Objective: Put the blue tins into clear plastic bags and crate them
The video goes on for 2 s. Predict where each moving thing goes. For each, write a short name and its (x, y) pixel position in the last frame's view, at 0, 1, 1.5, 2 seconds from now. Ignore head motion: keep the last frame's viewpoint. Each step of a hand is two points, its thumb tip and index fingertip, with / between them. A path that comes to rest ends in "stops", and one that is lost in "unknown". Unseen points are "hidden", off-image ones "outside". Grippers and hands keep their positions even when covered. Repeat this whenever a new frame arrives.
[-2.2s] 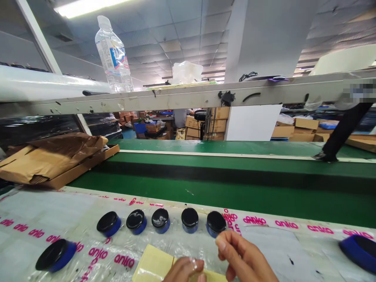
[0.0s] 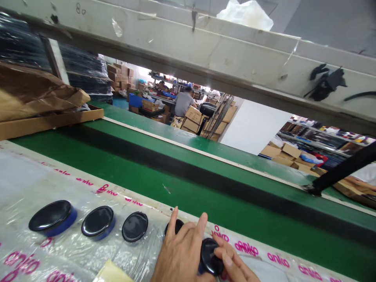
left hand: (209, 265)/(208, 216) (204, 263)/(210, 217) (207, 263)/(210, 217) outside/(228, 237)

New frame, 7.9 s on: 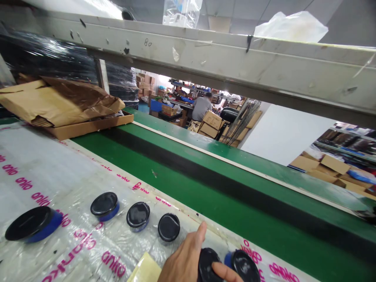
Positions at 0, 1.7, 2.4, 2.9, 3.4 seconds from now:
blue tin with black lid: (209, 266) (214, 266) (213, 271) (208, 264) (224, 263)
left hand: (195, 265)/(205, 224) (209, 272)/(209, 230) (213, 279)/(215, 235) (182, 235)/(194, 201) (168, 252)/(179, 226)

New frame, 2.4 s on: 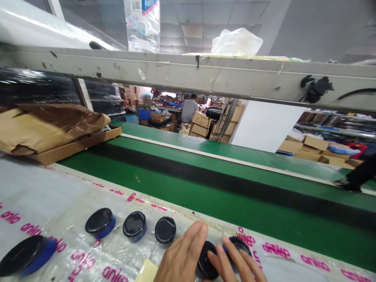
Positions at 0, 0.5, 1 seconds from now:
blue tin with black lid: (207, 260) (207, 257) (214, 250)
left hand: (210, 269)/(205, 227) (176, 234)/(180, 200) (164, 253)/(170, 226)

